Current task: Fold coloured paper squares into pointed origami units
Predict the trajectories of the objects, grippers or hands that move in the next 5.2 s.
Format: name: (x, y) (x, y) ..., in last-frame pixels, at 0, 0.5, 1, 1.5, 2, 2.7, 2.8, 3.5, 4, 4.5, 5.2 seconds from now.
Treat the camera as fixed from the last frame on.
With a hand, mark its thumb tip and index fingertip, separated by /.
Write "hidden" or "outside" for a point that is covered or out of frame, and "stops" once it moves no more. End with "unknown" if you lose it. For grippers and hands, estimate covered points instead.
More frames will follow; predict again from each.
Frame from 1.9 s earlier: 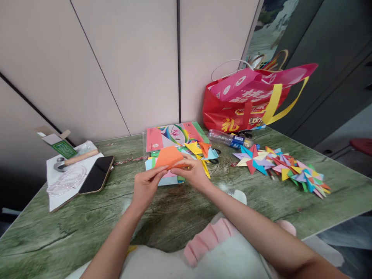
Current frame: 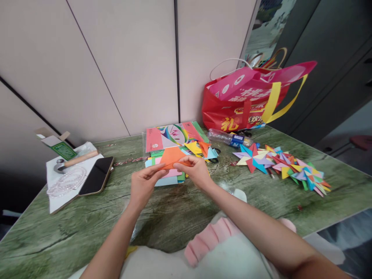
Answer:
orange origami paper: (172, 157) (172, 157) (171, 159) (170, 158) (169, 159) (171, 159) (171, 159) (154, 153) (175, 159) stops
left hand: (166, 172)/(165, 164) (165, 170)/(161, 158) (167, 172)/(161, 157) (167, 172)/(164, 160) (169, 173)/(167, 165) (170, 173)/(167, 164) (170, 173)/(168, 164) (155, 167)/(151, 159) (169, 173)/(163, 157) (169, 175)/(155, 153) (114, 165)/(104, 159)
right hand: (175, 166)/(179, 166) (175, 166)/(179, 166) (172, 170)/(176, 169) (173, 169)/(180, 164) (173, 169)/(182, 163) (171, 173)/(181, 162) (172, 172)/(181, 160) (187, 155)/(195, 147) (173, 172)/(177, 161) (176, 172)/(177, 166) (175, 169)/(178, 166)

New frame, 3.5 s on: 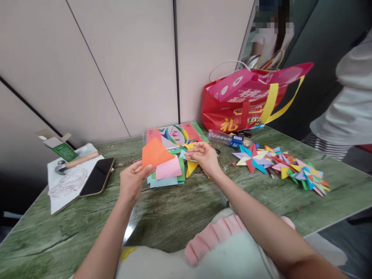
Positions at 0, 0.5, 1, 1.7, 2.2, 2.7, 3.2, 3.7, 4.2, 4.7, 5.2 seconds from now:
orange origami paper: (155, 153) (175, 160) (175, 160) (175, 160) (173, 161) (176, 155) (176, 156) (177, 158) (177, 183) (175, 178) (172, 177)
left hand: (155, 167)/(151, 160) (169, 173)/(163, 157) (169, 175)/(155, 153) (115, 165)/(105, 159) (113, 168)/(96, 167) (157, 163)/(155, 161) (162, 167)/(162, 168) (168, 164)/(169, 163) (173, 174)/(171, 178) (175, 168)/(175, 173) (172, 168)/(174, 170)
right hand: (187, 155)/(194, 148) (173, 172)/(177, 161) (175, 173)/(177, 166) (175, 170)/(178, 167) (174, 171)/(176, 168) (177, 165)/(178, 163) (176, 166)/(177, 163) (174, 169)/(173, 165) (174, 169)/(173, 165) (178, 165)/(174, 164) (174, 167)/(172, 163)

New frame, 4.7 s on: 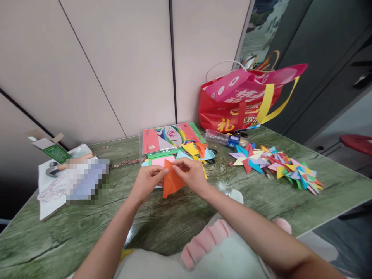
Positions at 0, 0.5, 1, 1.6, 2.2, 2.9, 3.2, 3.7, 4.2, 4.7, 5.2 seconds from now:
orange origami paper: (171, 181) (168, 179) (169, 184) (168, 183) (168, 184) (167, 184) (168, 184) (168, 182) (170, 186) stops
left hand: (171, 171)/(171, 176) (168, 170)/(170, 172) (170, 172)/(170, 177) (169, 170)/(170, 175) (170, 172)/(168, 178) (169, 171)/(166, 179) (172, 176)/(165, 183) (172, 177)/(161, 186) (174, 181)/(162, 188) stops
right hand: (174, 167)/(170, 166) (170, 169)/(169, 165) (170, 174)/(173, 169) (171, 174)/(170, 169) (170, 175)/(170, 168) (169, 181)/(168, 172) (169, 179)/(170, 170) (173, 172)/(171, 163) (172, 170)/(169, 168) stops

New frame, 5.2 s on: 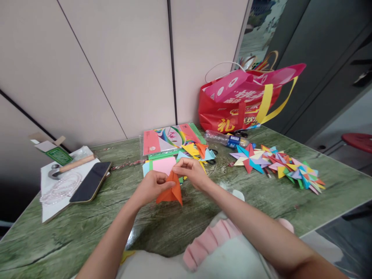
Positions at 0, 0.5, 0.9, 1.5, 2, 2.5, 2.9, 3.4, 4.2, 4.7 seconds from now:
left hand: (177, 183)/(163, 190) (175, 180)/(162, 188) (175, 180)/(162, 188) (172, 176)/(165, 184) (173, 175)/(167, 181) (171, 173)/(166, 177) (172, 173)/(169, 174) (173, 176)/(170, 177) (172, 176)/(172, 179) (154, 169)/(154, 171)
right hand: (173, 170)/(175, 171) (172, 173)/(173, 168) (172, 175)/(171, 170) (173, 180)/(168, 169) (172, 182)/(169, 171) (169, 179)/(170, 173) (169, 178)/(171, 174) (169, 183)/(172, 179) (171, 178)/(175, 180) (177, 176)/(178, 179)

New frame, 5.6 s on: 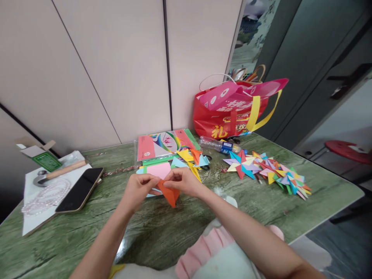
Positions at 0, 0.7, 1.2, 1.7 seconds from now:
left hand: (163, 179)/(163, 184) (121, 169)/(115, 166) unknown
right hand: (164, 185)/(167, 185) (166, 180)/(168, 177) (166, 182)/(167, 180) (166, 182)/(167, 180)

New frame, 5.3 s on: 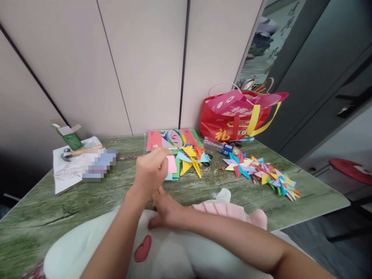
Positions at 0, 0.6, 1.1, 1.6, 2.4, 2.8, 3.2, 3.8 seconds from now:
orange origami paper: hidden (174, 156) (166, 165) (163, 174) (166, 175) (165, 171) (166, 172) (167, 168)
left hand: (163, 159)/(174, 158) (144, 150)/(149, 144) (158, 154)/(160, 157) (164, 161)/(162, 164) (166, 162)/(163, 165) (164, 159)/(162, 162) (168, 164)/(167, 159) (168, 164)/(168, 162)

